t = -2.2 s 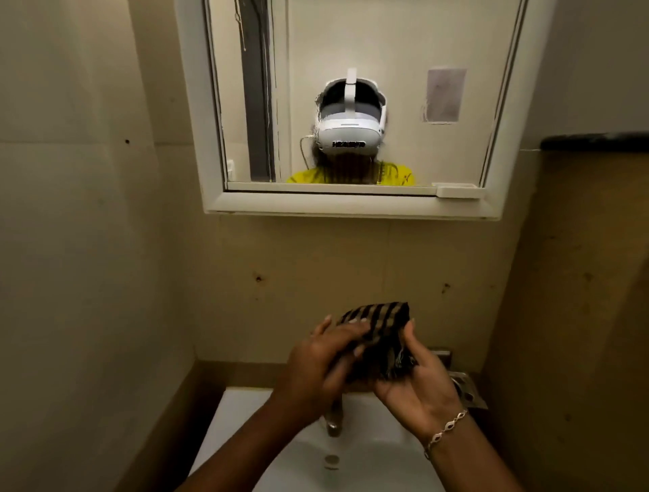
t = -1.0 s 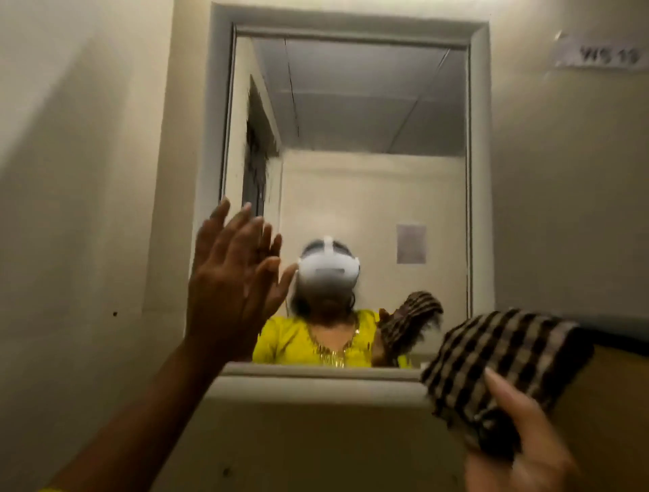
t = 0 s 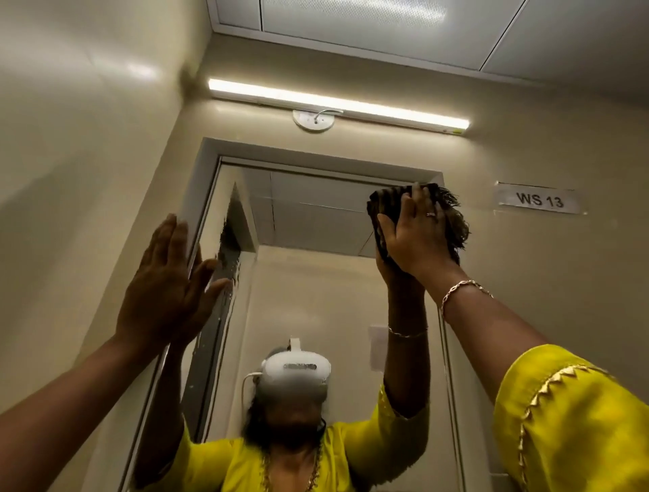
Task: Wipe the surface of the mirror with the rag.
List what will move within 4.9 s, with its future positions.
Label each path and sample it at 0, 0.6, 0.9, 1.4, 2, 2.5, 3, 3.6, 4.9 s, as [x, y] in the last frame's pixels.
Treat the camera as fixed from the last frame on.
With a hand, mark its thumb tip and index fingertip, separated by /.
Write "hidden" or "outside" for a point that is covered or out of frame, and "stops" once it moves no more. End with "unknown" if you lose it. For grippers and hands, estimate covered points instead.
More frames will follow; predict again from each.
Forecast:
black and beige checkered rag: [418, 225] [418, 220] [421, 233] [382, 218] [254, 192] [289, 202] [408, 218] [345, 232] [337, 251]
left hand: [227, 264]/[187, 221] [186, 244]/[179, 283] [184, 245]/[174, 295] [182, 278]/[179, 334] [168, 303]/[169, 346] [164, 306]/[164, 351] [170, 309]/[162, 357] [171, 296]/[174, 354] [162, 300]/[169, 351]
right hand: [383, 214]/[405, 192] [385, 205]/[408, 184] [387, 219]/[411, 195] [347, 198]/[378, 180] [210, 178]/[240, 151] [251, 204]/[266, 169] [376, 212]/[394, 183] [308, 222]/[335, 192] [301, 255]/[314, 217]

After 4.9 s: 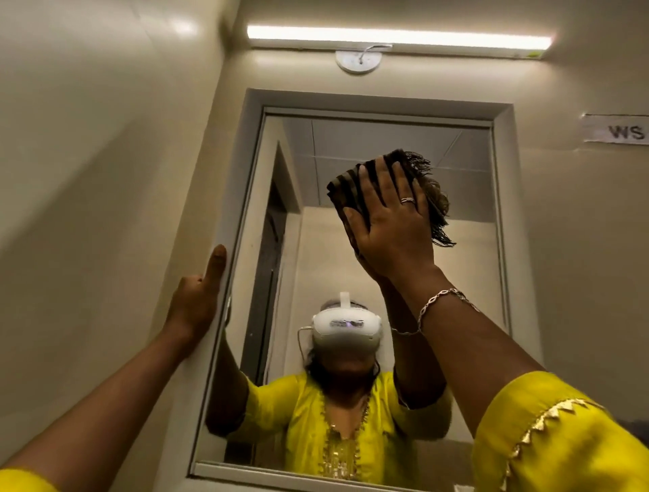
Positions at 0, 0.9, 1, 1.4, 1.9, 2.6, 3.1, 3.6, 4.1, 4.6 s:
black and beige checkered rag: [388, 200] [399, 223] [350, 221] [284, 209] [319, 233] [463, 240] [468, 282] [331, 257] [272, 254] [337, 278]
left hand: [223, 249]/[232, 297] [228, 248]/[237, 289] [226, 244]/[239, 289] [204, 246]/[230, 286] [207, 245]/[227, 290] [215, 244]/[230, 298] [204, 247]/[232, 287] [200, 247]/[234, 288] [196, 246]/[235, 282] [206, 246]/[225, 292]
right hand: [350, 205]/[364, 166] [355, 209]/[391, 177] [306, 210]/[340, 176] [241, 204]/[267, 167] [282, 238]/[297, 200] [425, 238]/[444, 197] [423, 261]/[464, 231] [284, 249]/[322, 218] [232, 264]/[251, 224] [298, 291]/[310, 248]

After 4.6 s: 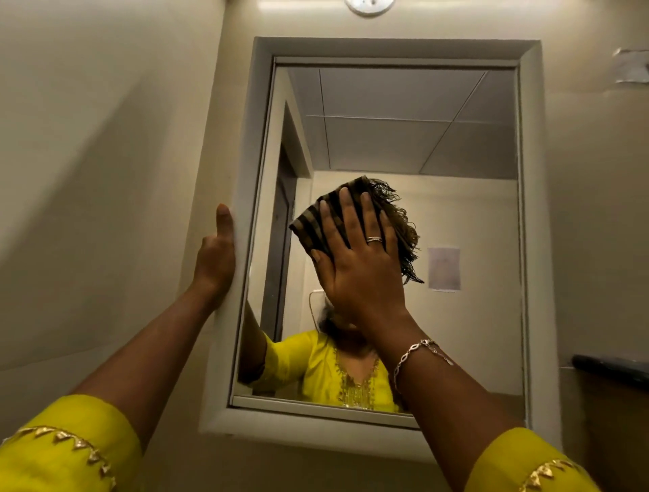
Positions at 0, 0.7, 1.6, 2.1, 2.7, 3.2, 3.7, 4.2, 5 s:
black and beige checkered rag: [356, 230] [505, 233] [347, 259] [295, 249] [406, 281] [508, 295] [394, 320] [294, 285] [439, 329]
left hand: [228, 202]/[248, 248] [225, 200]/[247, 241] [226, 215]/[256, 230] [205, 198]/[239, 218] [222, 205]/[236, 230] [228, 204]/[235, 224] [226, 206]/[254, 244] [230, 211]/[253, 224] [227, 206]/[242, 227]
right hand: [318, 244]/[329, 202] [466, 234]/[485, 192] [301, 253]/[333, 217] [253, 272]/[262, 227] [369, 304]/[369, 258] [465, 300]/[481, 254] [348, 320]/[378, 278] [251, 307]/[262, 258] [408, 364]/[394, 315]

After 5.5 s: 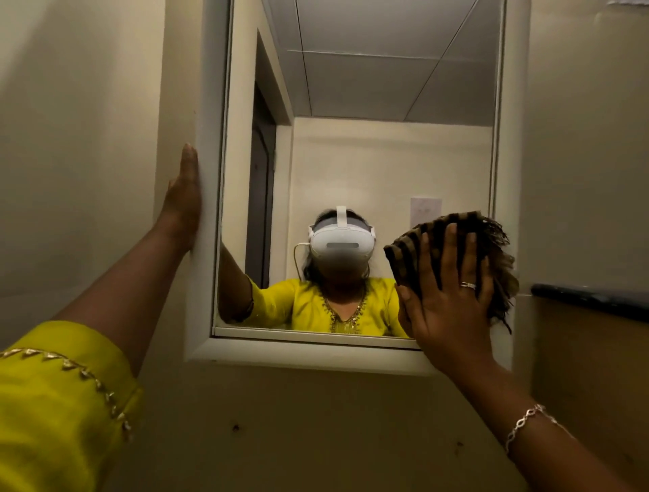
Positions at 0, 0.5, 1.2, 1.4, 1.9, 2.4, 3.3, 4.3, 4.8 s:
black and beige checkered rag: [451, 268] [306, 259] [258, 284] [265, 299] [324, 303] [396, 306] [478, 312] [505, 315] [505, 275]
left hand: [189, 139]/[206, 169] [188, 170]/[204, 187] [187, 184]/[196, 189] [187, 185]/[193, 187] [185, 178]/[200, 189] [184, 182]/[198, 192] [185, 181]/[197, 197] [442, 422]/[456, 364] [444, 428]/[457, 362]
right hand: [405, 281]/[426, 232] [270, 288]/[269, 240] [236, 332]/[215, 288] [248, 345]/[219, 309] [314, 347]/[279, 316] [396, 335]/[356, 322] [479, 345]/[445, 332] [505, 348]/[482, 330] [498, 302]/[488, 285]

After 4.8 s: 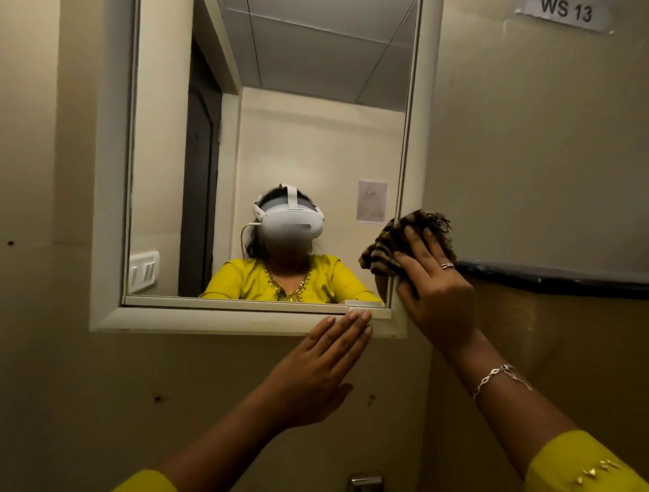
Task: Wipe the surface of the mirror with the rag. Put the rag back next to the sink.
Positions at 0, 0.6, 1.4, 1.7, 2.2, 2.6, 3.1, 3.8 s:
black and beige checkered rag: [409, 246] [430, 315] [383, 375] [553, 312] [555, 195] [530, 247] [566, 264] [590, 268]
left hand: [353, 381]/[366, 324] [372, 293]/[362, 244] [378, 300]/[387, 282] [502, 253]/[502, 234] [530, 161]/[540, 149] [514, 225]/[521, 216] [543, 256]/[567, 247] [589, 263]/[556, 268]
right hand: [401, 270]/[396, 256] [425, 272]/[410, 271] [444, 362]/[411, 323] outside/[564, 255] [586, 160]/[569, 154] [567, 224]/[552, 222] [588, 267]/[575, 261] [645, 265]/[603, 274]

